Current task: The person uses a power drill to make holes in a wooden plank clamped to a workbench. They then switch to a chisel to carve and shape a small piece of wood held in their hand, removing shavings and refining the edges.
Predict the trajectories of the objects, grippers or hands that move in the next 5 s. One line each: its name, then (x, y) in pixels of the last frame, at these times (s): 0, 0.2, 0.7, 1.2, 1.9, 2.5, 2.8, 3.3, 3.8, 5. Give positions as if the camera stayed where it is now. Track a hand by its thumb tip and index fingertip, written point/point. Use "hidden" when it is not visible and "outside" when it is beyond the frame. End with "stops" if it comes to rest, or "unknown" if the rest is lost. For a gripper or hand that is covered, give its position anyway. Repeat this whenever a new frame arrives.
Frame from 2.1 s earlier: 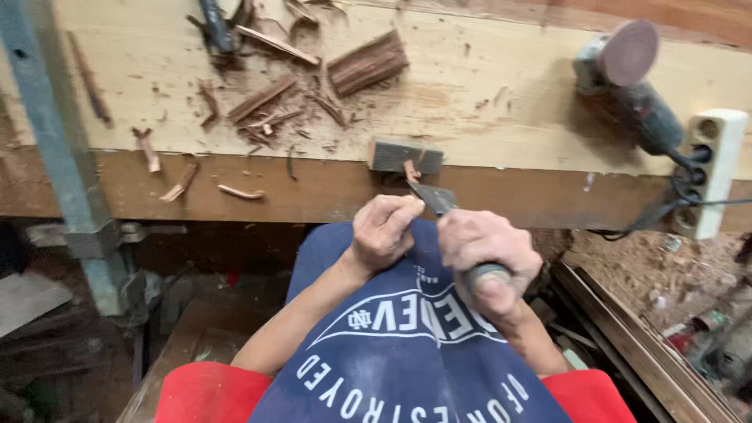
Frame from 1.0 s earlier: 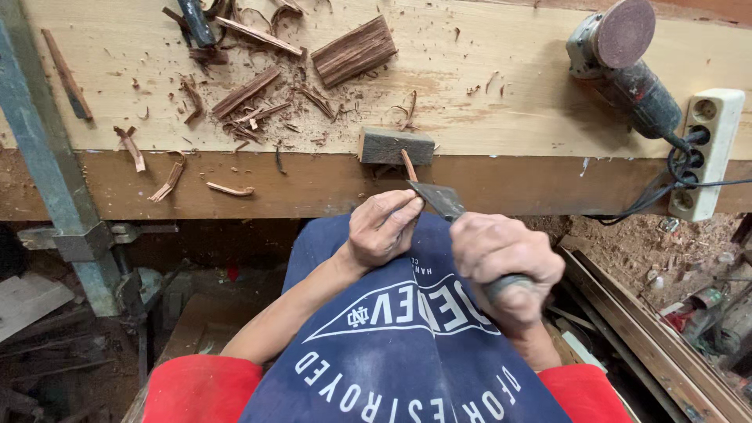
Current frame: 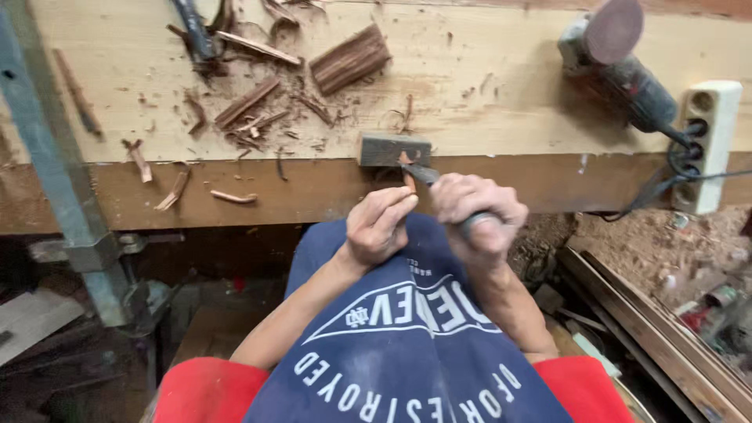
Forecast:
wide-blade chisel: (452, 200) (457, 229) (438, 184) (456, 201) (476, 217) (453, 201) (453, 197) (443, 182) (426, 200) (429, 196)
thin wooden stick: (408, 176) (405, 170) (410, 172) (409, 176) (413, 176) (420, 183) (416, 183) (392, 152) (425, 58) (425, 58)
thin wooden stick: (259, 48) (259, 48) (259, 48) (259, 48) (259, 48) (259, 48) (259, 48) (259, 48) (259, 48) (276, 61)
left hand: (402, 204)/(411, 197) (401, 206)/(409, 199) (417, 201)/(415, 194) (417, 203)/(415, 199) (418, 200)/(423, 197) (424, 208)/(425, 200) (421, 206)/(423, 200) (397, 192)/(387, 197) (270, 115)/(256, 89) (262, 58)/(258, 48)
right hand: (478, 226)/(453, 219) (489, 278)/(462, 268) (455, 208)/(432, 201) (471, 232)/(449, 225) (510, 261)/(479, 250) (465, 237)/(446, 226) (476, 227)/(451, 221) (477, 193)/(456, 183) (459, 211)/(443, 199) (458, 206)/(440, 195)

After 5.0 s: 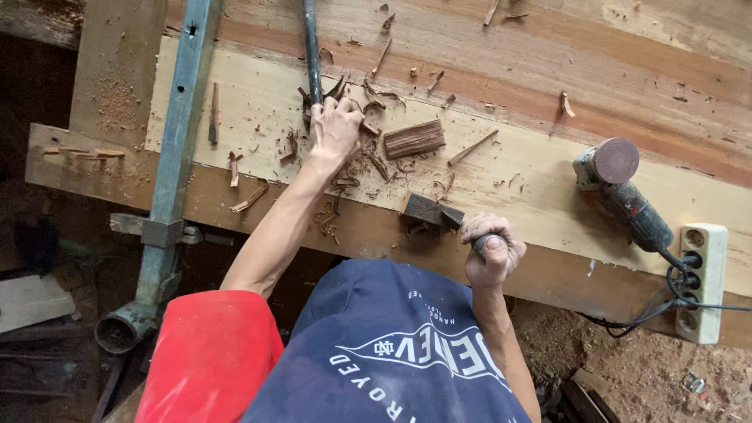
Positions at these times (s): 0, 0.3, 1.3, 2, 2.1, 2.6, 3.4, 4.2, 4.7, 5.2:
wide-blade chisel: (470, 230) (467, 230) (515, 248) (500, 239) (498, 239) (495, 238) (489, 234) (486, 218) (491, 227) (477, 213)
thin wooden stick: (365, 125) (358, 111) (437, 216) (441, 214) (443, 214) (443, 216) (446, 213) (449, 218) (446, 208) (449, 218)
left hand: (357, 121)/(356, 114) (357, 114)/(356, 113) (429, 232)/(433, 218) (444, 237)/(440, 226) (444, 238)/(442, 226) (450, 242)/(444, 236) (442, 243)/(448, 235) (444, 235)/(450, 227) (444, 237)/(451, 228) (443, 243)/(450, 234)
right hand: (493, 240)/(478, 233) (498, 237)/(483, 230) (548, 256)/(531, 248) (534, 246)/(516, 240) (532, 249)/(513, 243) (528, 251)/(506, 245) (516, 262)/(486, 261) (504, 234)/(480, 238) (498, 237)/(488, 248) (485, 222)/(470, 228)

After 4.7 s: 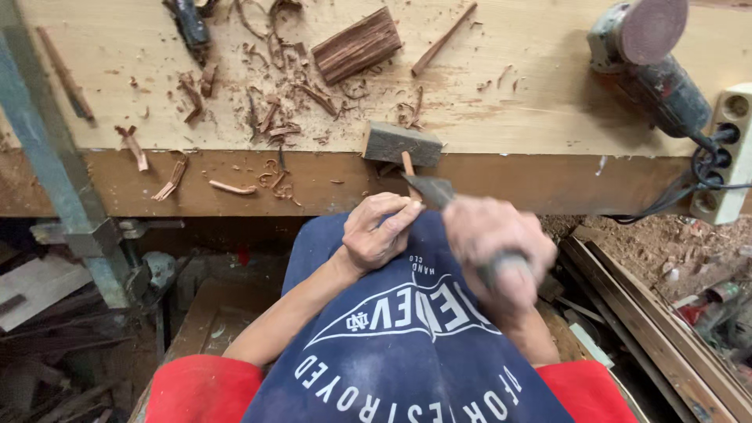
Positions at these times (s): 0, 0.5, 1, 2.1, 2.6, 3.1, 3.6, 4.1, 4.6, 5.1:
wide-blade chisel: (464, 227) (444, 204) (456, 233) (468, 259) (471, 237) (475, 260) (466, 249) (467, 216) (464, 235) (463, 240)
thin wooden stick: (409, 172) (415, 184) (417, 168) (414, 174) (418, 189) (422, 175) (423, 170) (425, 185) (423, 178) (422, 185)
left hand: (413, 207)/(418, 202) (412, 215)/(418, 209) (409, 224)/(422, 210) (421, 212)/(420, 209) (418, 210)/(424, 207) (422, 213)/(426, 210) (421, 211)/(426, 207) (420, 217)/(428, 212) (406, 223)/(424, 210) (405, 215)/(425, 207)
right hand: (473, 257)/(464, 248) (453, 231)/(439, 217) (484, 303)/(459, 280) (512, 322)/(477, 293) (489, 270)/(466, 249) (518, 338)/(481, 301) (498, 310)/(465, 278) (494, 261)/(469, 243) (492, 285)/(463, 260) (482, 279)/(454, 251)

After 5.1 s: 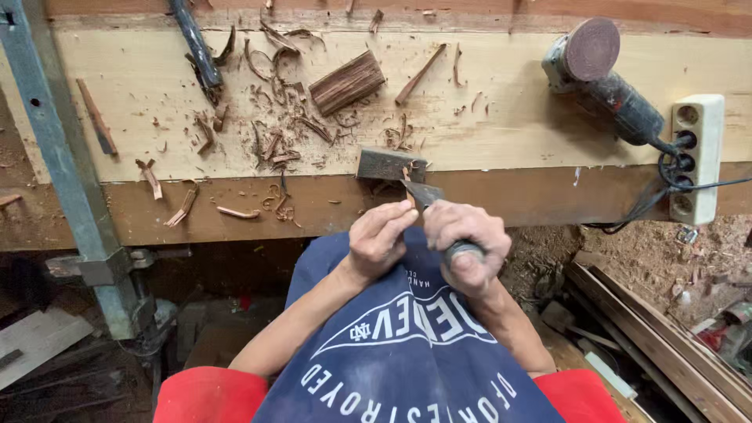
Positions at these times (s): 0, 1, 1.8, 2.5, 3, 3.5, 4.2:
wide-blade chisel: (442, 221) (424, 207) (409, 221) (447, 211) (483, 217) (474, 217) (509, 253)
thin wooden stick: (409, 192) (435, 90) stops
reddish-brown wood block: (347, 82) (347, 82) (348, 80) (317, 123) (379, 195) (378, 188) (396, 192)
thick dark wood strip: hidden hidden (409, 76) (448, 42) stops
left hand: (396, 220)/(411, 208) (256, 130)/(254, 133) (376, 107)/(362, 83) (331, 129)/(305, 107) (389, 203)/(377, 189) (386, 203)/(371, 182) (403, 209)/(399, 202)
right hand: (459, 248)/(436, 235) (443, 221)/(426, 209) (385, 243)/(388, 231) (443, 238)/(434, 208) (509, 232)/(499, 206) (486, 203)/(499, 202) (536, 264)/(547, 260)

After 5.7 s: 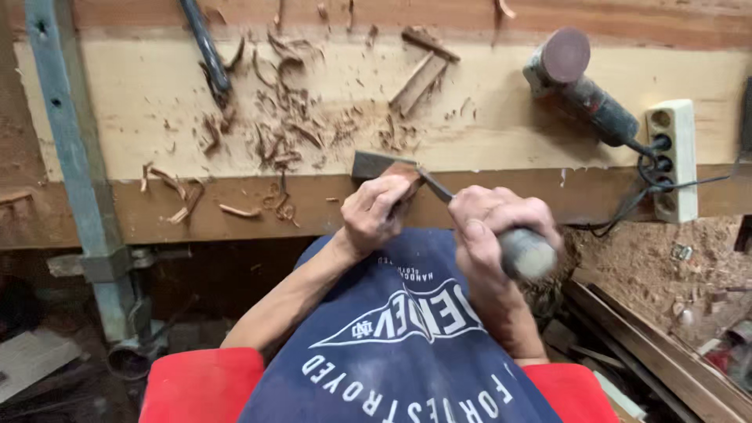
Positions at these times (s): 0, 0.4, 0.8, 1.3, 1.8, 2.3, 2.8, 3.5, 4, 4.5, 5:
wide-blade chisel: (479, 221) (504, 220) (490, 203) (495, 202) (479, 208) (481, 214) (506, 240) (464, 201) (473, 217) (477, 204) (501, 185)
reddish-brown wood block: (401, 181) (414, 171) (404, 179) (393, 186) (389, 187) (391, 190) (408, 174) (399, 172) (398, 178) (402, 175) (391, 175)
left hand: (415, 191)/(412, 185) (406, 187)/(407, 180) (404, 185)/(398, 176) (395, 193)/(388, 181) (392, 196)/(387, 189) (399, 200)/(396, 196) (403, 186)/(405, 182) (393, 186)/(397, 180) (389, 180)/(392, 171) (391, 182)/(390, 180) (393, 184)/(385, 179)
right hand: (461, 212)/(480, 229) (483, 206)/(476, 221) (484, 207)/(504, 209) (506, 191)/(521, 192) (496, 193)/(510, 195) (500, 204)/(520, 208) (487, 250)/(524, 247) (435, 209)/(445, 209) (456, 213)/(483, 216) (467, 206)/(480, 206) (536, 207)/(526, 178)

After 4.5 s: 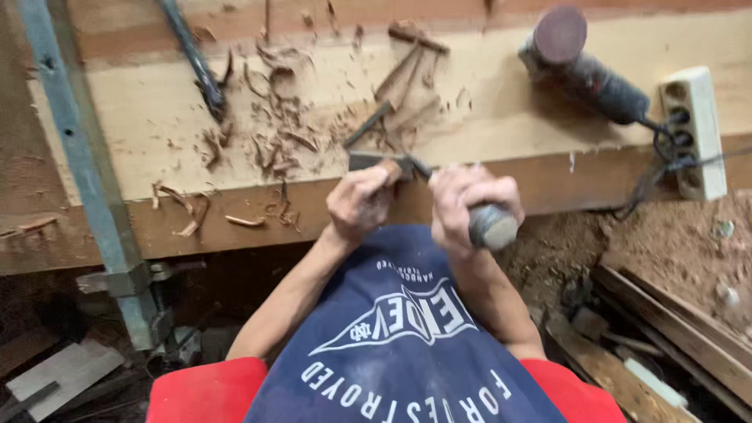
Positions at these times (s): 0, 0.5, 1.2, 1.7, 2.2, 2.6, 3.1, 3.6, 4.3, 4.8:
wide-blade chisel: (456, 199) (477, 179) (452, 197) (443, 205) (488, 246) (465, 201) (481, 214) (462, 188) (502, 148) (451, 166)
reddish-brown wood block: (388, 174) (378, 174) (376, 175) (380, 177) (394, 172) (392, 176) (399, 174) (396, 172) (362, 146) (358, 163)
split reddish wood sliver: hidden hidden hidden hidden hidden hidden hidden hidden (380, 138) (414, 164)
left hand: (378, 181)/(375, 180) (381, 184)/(372, 179) (385, 189)/(380, 187) (381, 194)/(387, 188) (394, 182)/(397, 179) (397, 192)/(401, 183) (386, 184)/(394, 180) (393, 179)/(388, 163) (389, 161)/(381, 140) (373, 160)/(376, 146)
right hand: (446, 201)/(460, 200) (512, 199)/(503, 168) (505, 220)/(478, 187) (487, 240)/(467, 192) (537, 273)/(507, 243) (505, 241)/(483, 196) (529, 286)/(501, 223) (488, 224)/(469, 183) (536, 132)/(520, 114) (427, 137)/(429, 121)

